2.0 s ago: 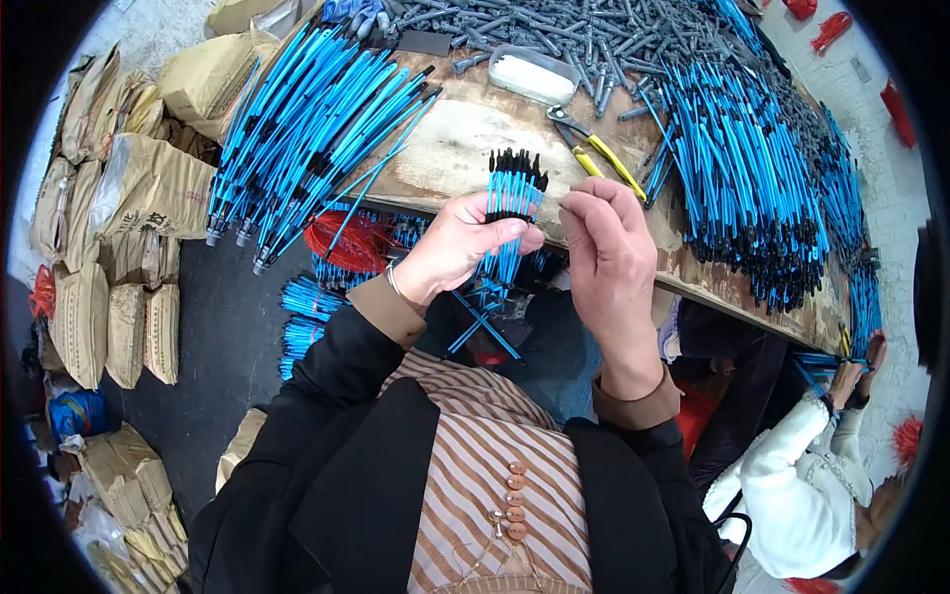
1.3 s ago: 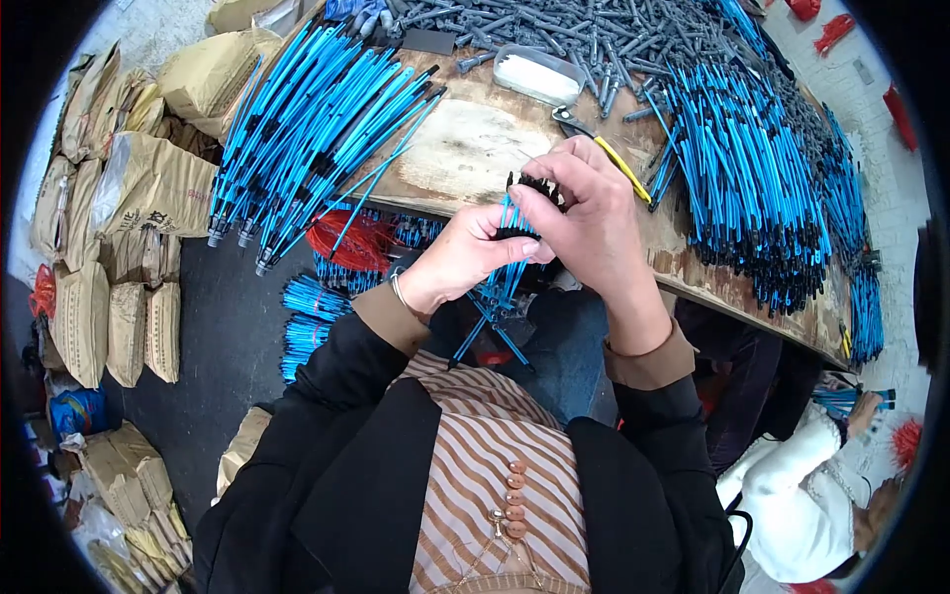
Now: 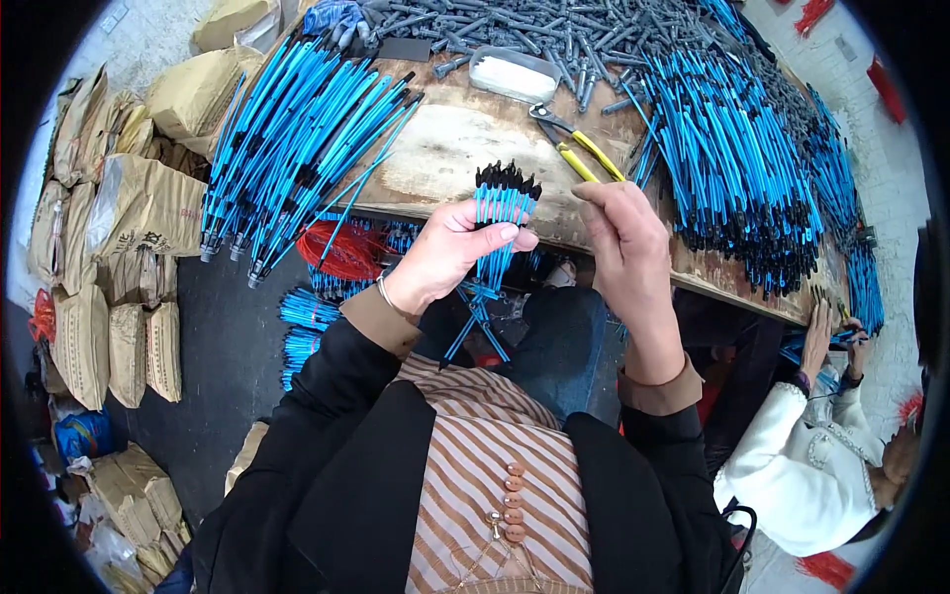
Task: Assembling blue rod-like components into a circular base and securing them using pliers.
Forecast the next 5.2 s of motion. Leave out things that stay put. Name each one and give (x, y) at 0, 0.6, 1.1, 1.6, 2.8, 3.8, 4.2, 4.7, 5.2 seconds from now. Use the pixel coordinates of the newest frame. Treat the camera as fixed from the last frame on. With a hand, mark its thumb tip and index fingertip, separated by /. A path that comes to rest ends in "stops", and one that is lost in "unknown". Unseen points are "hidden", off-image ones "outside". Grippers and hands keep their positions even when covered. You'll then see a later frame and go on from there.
bundle of blue ribs with black tips: (499, 238) (505, 239) (504, 240) hidden (503, 239) (505, 238) (506, 237) (503, 241) (485, 280)
thin metal wire: hidden (561, 191) (560, 187) hidden (547, 175) hidden hidden hidden hidden

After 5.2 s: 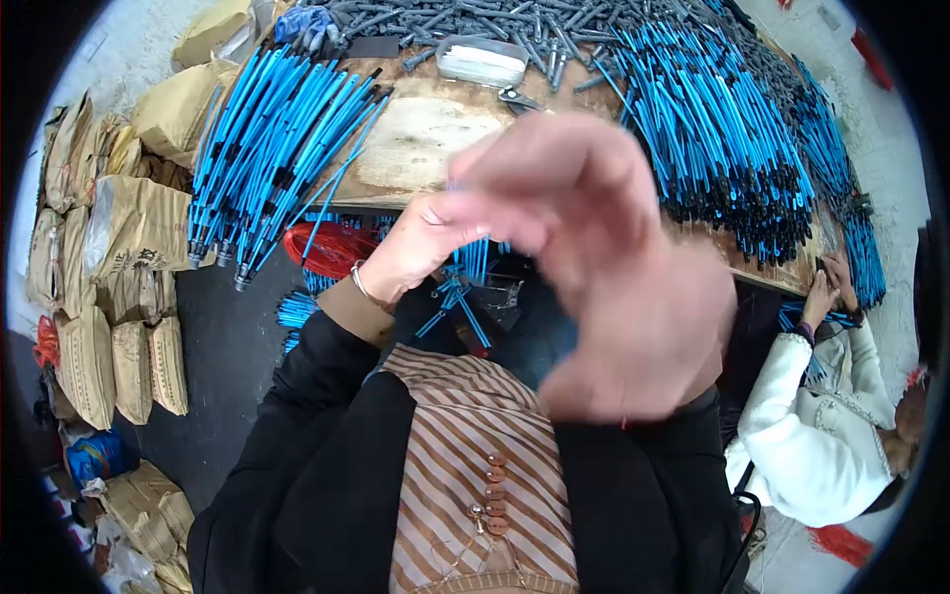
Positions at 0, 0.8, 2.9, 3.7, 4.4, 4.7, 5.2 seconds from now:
bundle of blue ribs with black tips: (471, 263) (471, 230) hidden (478, 228) stops
thin metal wire: hidden (492, 220) hidden (470, 200) stops
thin metal wire: hidden (505, 35) (536, 182) (539, 174) (537, 167) (536, 172) (529, 169)
right hand: (525, 327)/(526, 141) (527, 41)/(527, 39) (563, 197)/(556, 183) (574, 187)/(563, 173) (576, 181)/(564, 167) (563, 184)/(555, 172) (550, 182)/(544, 168)

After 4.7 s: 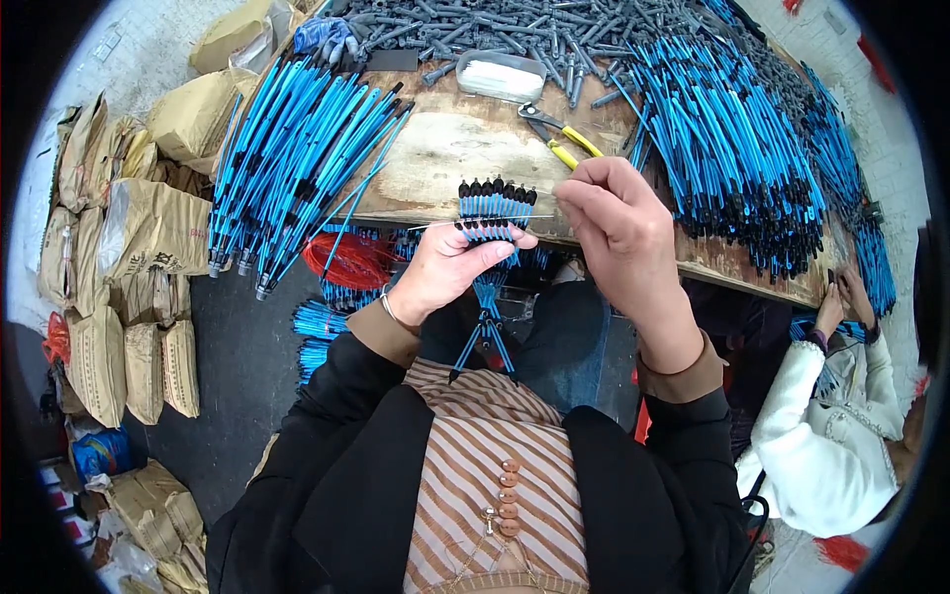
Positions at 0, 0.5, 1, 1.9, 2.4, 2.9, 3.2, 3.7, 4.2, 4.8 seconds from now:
bundle of blue ribs with black tips: (491, 247) (490, 245) (489, 247) (484, 246) (482, 247) (485, 250) (487, 252) (485, 249) (488, 243) (463, 184)
thin metal wire: (481, 220) (478, 217) (479, 220) (476, 222) (477, 224) (478, 225) (479, 227) (481, 223) (485, 217) (466, 299)
right hand: (572, 204)/(563, 192) (559, 202)/(552, 189) (548, 204)/(528, 178) (537, 211)/(517, 192) (526, 215)/(506, 188) unknown

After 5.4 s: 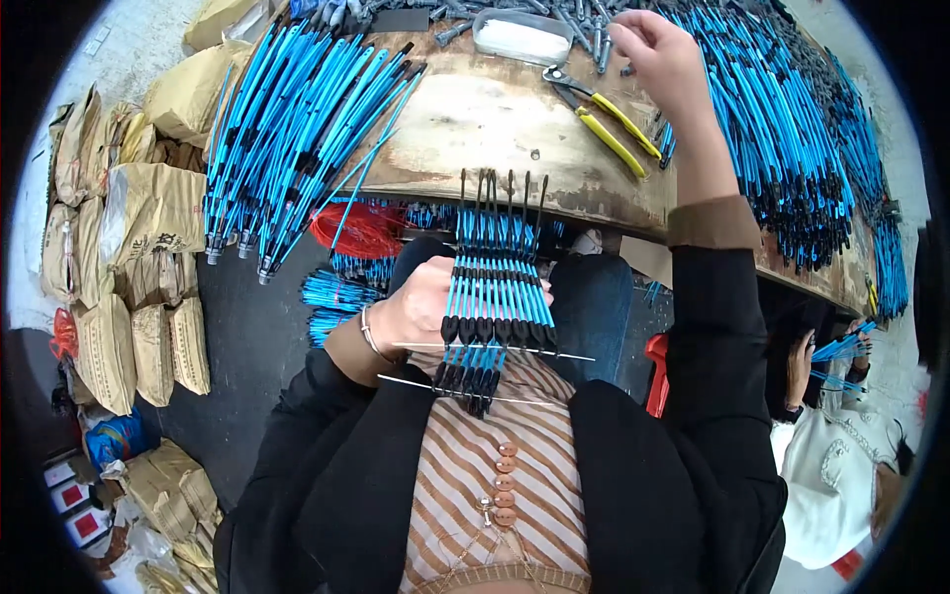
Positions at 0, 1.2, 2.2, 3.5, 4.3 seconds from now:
bundle of blue ribs with black tips: (494, 290) (509, 264) (506, 262) (510, 270) (511, 259)
thin metal wire: (466, 394) (484, 350) (478, 348) (485, 347) (490, 337)
thin metal wire: (497, 349) (533, 291) (516, 292) (523, 298) (526, 289)
thin metal wire: hidden (582, 191) (567, 169) (544, 165) (539, 156)
left hand: (506, 323)/(520, 311) (509, 292)/(522, 290) (517, 298)/(530, 291) (512, 302)/(527, 297) (520, 302)/(533, 295)
right hand: (611, 31)/(611, 30) (614, 200)/(601, 187) (592, 180)/(585, 172) (578, 173)/(568, 170) (577, 167)/(565, 166)

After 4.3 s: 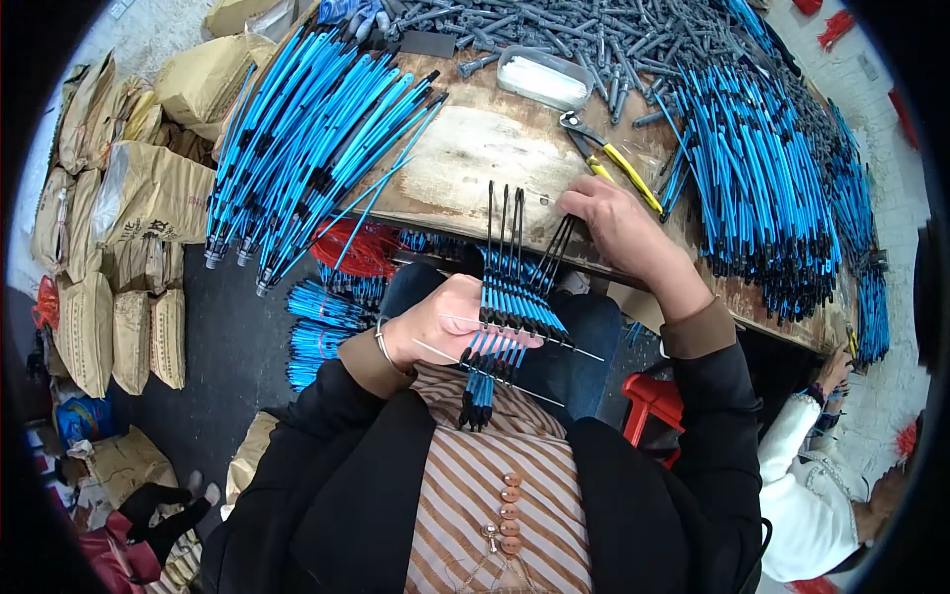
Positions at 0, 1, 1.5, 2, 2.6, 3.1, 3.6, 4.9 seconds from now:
bundle of blue ribs with black tips: (512, 300) (509, 296) (504, 292) (505, 292) (508, 287) (513, 281) (533, 271) (511, 283)
thin metal wire: (488, 374) (479, 364) (467, 353) (475, 352) (478, 344) (482, 337) (547, 327) (491, 344)
thin metal wire: (527, 331) (516, 321) (503, 311) (509, 309) (512, 302) (519, 292) (563, 282) (522, 304)
left hand: (521, 344)/(533, 338) (509, 335)/(526, 334) (502, 330)/(522, 328) (509, 328)/(527, 326) (508, 328)/(527, 323) (514, 325)/(531, 315) (532, 325)/(548, 320) (508, 339)/(530, 333)
right hand: (582, 215)/(571, 213) (572, 210)/(564, 211) (567, 209)/(554, 206) (574, 211)/(558, 206) (576, 209)/(562, 207) (569, 203)/(558, 200) (562, 210)/(530, 195) (581, 213)/(554, 206)

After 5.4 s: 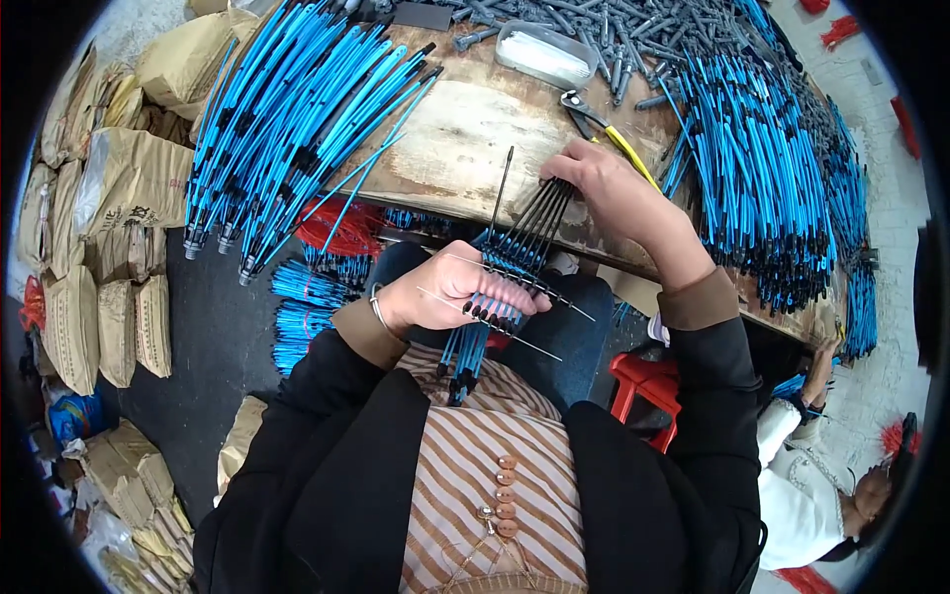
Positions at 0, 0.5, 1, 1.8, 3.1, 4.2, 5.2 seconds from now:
bundle of blue ribs with black tips: (509, 263) (510, 260) (509, 254) (509, 256) (492, 432) (510, 310) (515, 309)
thin metal wire: (490, 324) (492, 324) (490, 317) (485, 313) (448, 510) (506, 293) (514, 280)
thin metal wire: (524, 282) (524, 283) (524, 275) (521, 269) (492, 497) (526, 264) (523, 271)
left hand: (511, 316)/(533, 309) (515, 308)/(534, 303) (514, 312)/(533, 305) (508, 305)/(524, 306) (492, 464)/(505, 463) (520, 336)/(536, 329) (490, 324)/(488, 280)
right hand: (581, 186)/(559, 178) (573, 180)/(558, 175) (570, 177)/(555, 173) (558, 170)/(542, 162) (504, 357)/(486, 354) (537, 345)/(521, 312) (489, 328)/(530, 290)

